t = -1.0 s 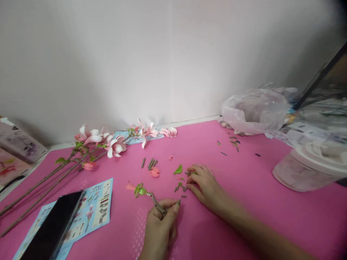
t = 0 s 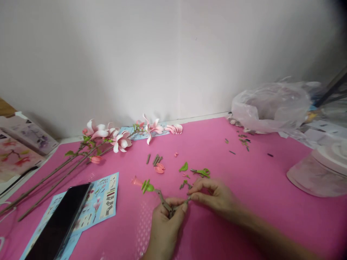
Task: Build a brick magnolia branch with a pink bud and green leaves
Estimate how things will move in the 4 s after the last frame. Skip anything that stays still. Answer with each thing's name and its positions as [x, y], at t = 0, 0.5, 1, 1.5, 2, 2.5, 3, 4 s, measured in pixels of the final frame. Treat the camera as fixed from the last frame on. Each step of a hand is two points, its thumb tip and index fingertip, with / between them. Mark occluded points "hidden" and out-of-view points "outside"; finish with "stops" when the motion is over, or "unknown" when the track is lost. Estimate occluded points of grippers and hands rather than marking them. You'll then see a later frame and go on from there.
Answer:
green leaf sprig: [202, 173] [202, 173] [202, 173] [203, 175] [199, 177] [198, 177] [197, 176] [194, 177]
small brown connector piece: [189, 199] [188, 202] [187, 192] [185, 192] [184, 191] [184, 191] [184, 192] [189, 193]
left hand: [188, 202]/[186, 205] [192, 203]/[189, 208] [180, 196]/[182, 201] [178, 196]/[177, 203] [178, 194]/[176, 207] [178, 195]/[177, 206] [178, 196]/[178, 206] [180, 196]/[186, 197]
right hand: [191, 195]/[191, 197] [190, 200]/[191, 203] [219, 156]/[211, 158] [212, 171]/[206, 173] [218, 189]/[220, 195] [217, 173]/[211, 174] [203, 170]/[204, 177] [198, 186]/[195, 188]

